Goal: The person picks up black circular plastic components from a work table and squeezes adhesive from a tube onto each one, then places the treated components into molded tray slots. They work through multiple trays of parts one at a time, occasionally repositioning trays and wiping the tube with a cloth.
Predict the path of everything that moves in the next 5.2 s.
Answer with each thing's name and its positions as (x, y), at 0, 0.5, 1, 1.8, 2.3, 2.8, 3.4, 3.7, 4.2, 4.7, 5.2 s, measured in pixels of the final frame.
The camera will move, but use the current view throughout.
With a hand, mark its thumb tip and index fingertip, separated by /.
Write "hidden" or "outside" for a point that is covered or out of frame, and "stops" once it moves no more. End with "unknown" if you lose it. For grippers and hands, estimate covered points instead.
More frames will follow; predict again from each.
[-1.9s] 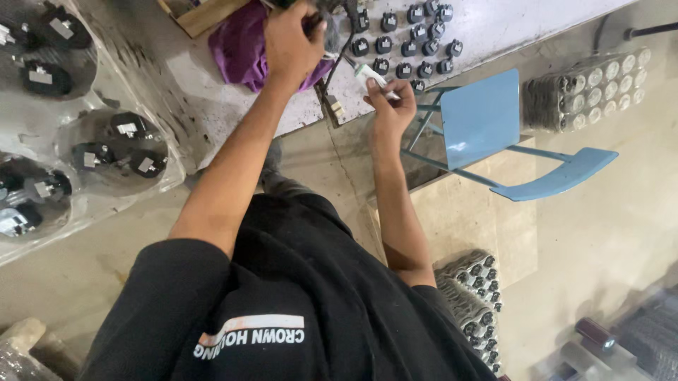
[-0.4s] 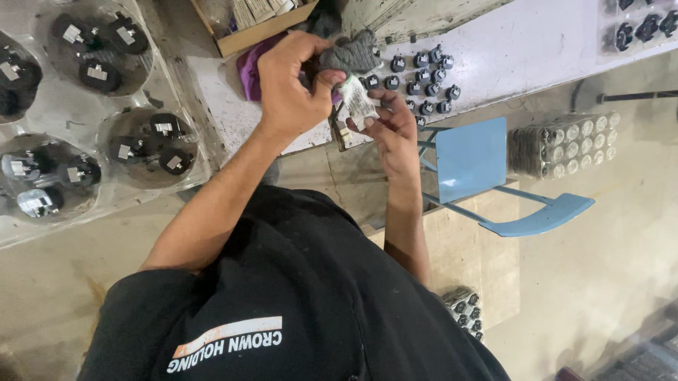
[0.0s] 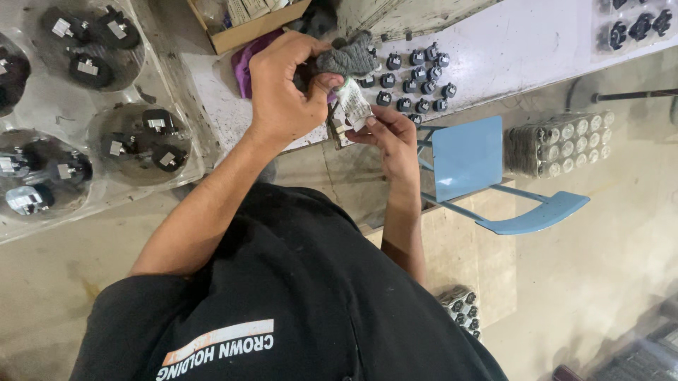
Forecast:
white adhesive tube: (354, 104) (356, 116) (342, 122) (325, 119) (324, 121) (328, 121) (330, 124) (328, 132) (332, 129) (328, 125) (322, 129)
gray knitted wiping glove: (347, 57) (368, 83) (347, 77) (327, 71) (328, 69) (332, 72) (336, 77) (332, 78) (331, 74) (329, 70) (327, 77)
left hand: (332, 71)/(327, 50) (341, 95)/(345, 76) (332, 83)/(321, 75) (313, 78)/(304, 69) (314, 73)/(303, 67) (318, 76)/(309, 66) (320, 80)/(313, 71) (318, 82)/(310, 73) (318, 79)/(303, 71) (308, 72)/(297, 64) (308, 78)/(303, 68)
right hand: (372, 119)/(364, 111) (366, 117)/(358, 112) (344, 148)/(339, 142) (332, 134)/(332, 144) (331, 131)/(315, 140) (324, 139)/(323, 142) (324, 134)/(319, 147) (338, 134)/(318, 145) (341, 152)/(336, 153) (341, 148)/(338, 166) (327, 145)/(316, 154)

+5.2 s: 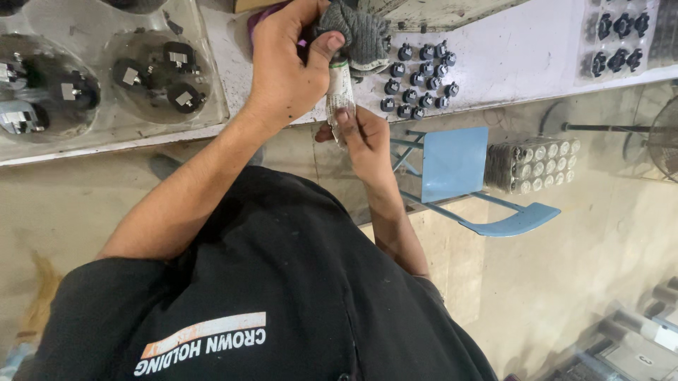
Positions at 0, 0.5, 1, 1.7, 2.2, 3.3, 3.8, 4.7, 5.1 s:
white adhesive tube: (340, 93) (339, 107) (333, 105) (343, 123) (347, 114) (344, 116) (377, 108) hidden hidden
gray knitted wiping glove: (357, 34) (363, 52) (359, 50) (384, 65) hidden (384, 58) (412, 56) (438, 64) (429, 59)
left hand: (337, 33)/(335, 21) (343, 54)/(341, 44) (341, 41)/(340, 39) (359, 59)/(359, 39) unknown
right hand: (340, 112)/(326, 123) (326, 131)/(323, 136) (320, 115)/(308, 134) (333, 147)/(323, 155) (340, 152)/(337, 128) (342, 151)/(347, 138) (369, 156)/(378, 154) (367, 126)/(364, 113) (360, 124)/(355, 129)

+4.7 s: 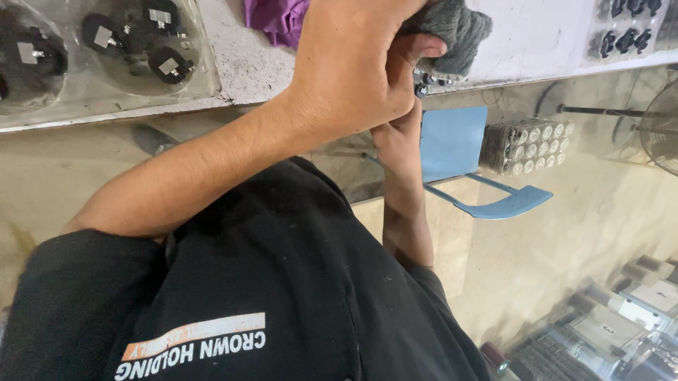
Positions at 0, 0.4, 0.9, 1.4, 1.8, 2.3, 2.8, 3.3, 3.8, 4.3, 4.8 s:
white adhesive tube: hidden hidden (396, 71) (371, 100) (396, 81) (374, 104) (389, 78) (401, 99) (380, 97) (386, 98) (379, 64)
gray knitted wiping glove: (453, 32) (443, 26) (434, 31) (423, 36) (430, 49) (420, 44) (437, 24) (444, 41) (407, 24) (400, 15) (393, 22)
left hand: (413, 47)/outside (389, 38)/outside (392, 38)/(407, 11) (389, 25)/(394, 15) (389, 51)/(395, 38) (381, 11)/(378, 20) (395, 5)/(386, 14) (410, 49)/(407, 18) outside/(369, 2) (369, 8)/(369, 20) (362, 32)/(368, 3)
right hand: (367, 101)/(364, 87) (359, 99)/(354, 104) (377, 101)/(360, 89) (356, 122)/(353, 102) (363, 108)/(365, 94) (346, 151)/(366, 149) (371, 118)/(380, 111) (391, 118)/(414, 118) (368, 151)/(405, 136) (396, 132)/(416, 127) (405, 72)/(384, 66)

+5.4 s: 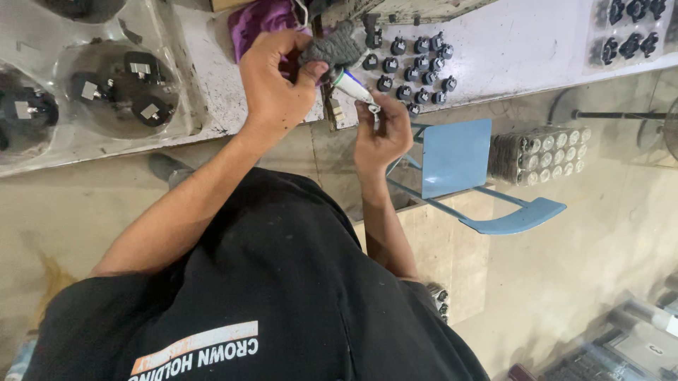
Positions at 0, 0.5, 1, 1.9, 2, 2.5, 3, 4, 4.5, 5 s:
white adhesive tube: (352, 87) (338, 99) (380, 93) (308, 34) (263, 27) (39, 47) outside outside outside outside
gray knitted wiping glove: (336, 49) (344, 62) (328, 11) (277, 14) (277, 14) hidden hidden hidden hidden hidden
left hand: (320, 61)/(307, 49) (322, 65)/(318, 52) (340, 55)/outside (167, 213)/(124, 173) (111, 229)/(57, 193) outside outside outside outside unknown
right hand: (362, 102)/(375, 91) (350, 96)/(345, 91) (390, 99)/(388, 97) (329, 58)/(310, 48) (289, 53)/(267, 44) (73, 79)/(50, 63) outside outside outside outside

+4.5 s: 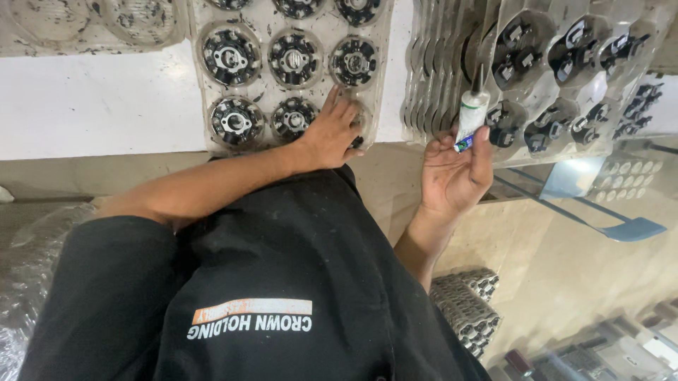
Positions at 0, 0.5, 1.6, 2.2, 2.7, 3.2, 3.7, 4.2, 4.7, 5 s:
white adhesive tube: (470, 117) (361, 9) (300, 37) (300, 39) (318, 25) (307, 38) (331, 44) (460, 128) (455, 101) (439, 82)
black circular stator component: (356, 128) outside outside outside outside outside outside (347, 128) (343, 125) (343, 125)
black circular stator component: (354, 61) (354, 61) (354, 61) (354, 61) (354, 61) (354, 61) (354, 61) (354, 61) (354, 61) (343, 76)
left hand: (363, 154)/(359, 119) outside outside outside outside outside outside (374, 108)/(376, 102) (372, 96)/(351, 59) (359, 105)/(342, 72)
right hand: (489, 135)/(475, 125) (379, 30)/(387, 10) (331, 51)/(337, 53) (327, 50)/(334, 55) (339, 41)/(358, 48) (328, 52)/(345, 58) (359, 63)/(380, 63) (472, 148)/(492, 150) (470, 121)/(475, 106) (454, 103)/(459, 87)

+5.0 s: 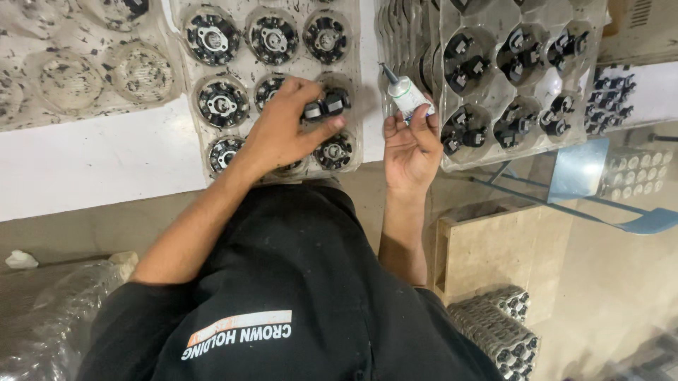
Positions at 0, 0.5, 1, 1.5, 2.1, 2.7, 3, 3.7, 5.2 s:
white adhesive tube: (408, 97) (369, 91) (341, 128) (303, 79) (289, 79) (289, 78) (298, 80) (305, 89) (345, 69)
black circular stator component: (324, 106) (245, 23) (248, 66) (229, 31) (217, 30) (213, 32) (217, 44) (226, 52) (328, 92)
black circular stator component: (213, 39) (213, 39) (213, 39) (213, 39) hidden hidden hidden hidden (227, 42)
left hand: (337, 125)/(320, 100) (185, 32)/outside (174, 37)/(243, 24) outside outside (142, 3)/outside (147, 21)/(199, 8) (161, 26)/(217, 15) (241, 38)/(218, 34)
right hand: (424, 113)/(426, 99) (391, 102)/(392, 87) (354, 138)/(378, 141) (321, 90)/(334, 92) (310, 88)/(316, 88) (311, 90)/(320, 88) (315, 91)/(334, 95) (321, 98)/(339, 101) (364, 88)/(362, 67)

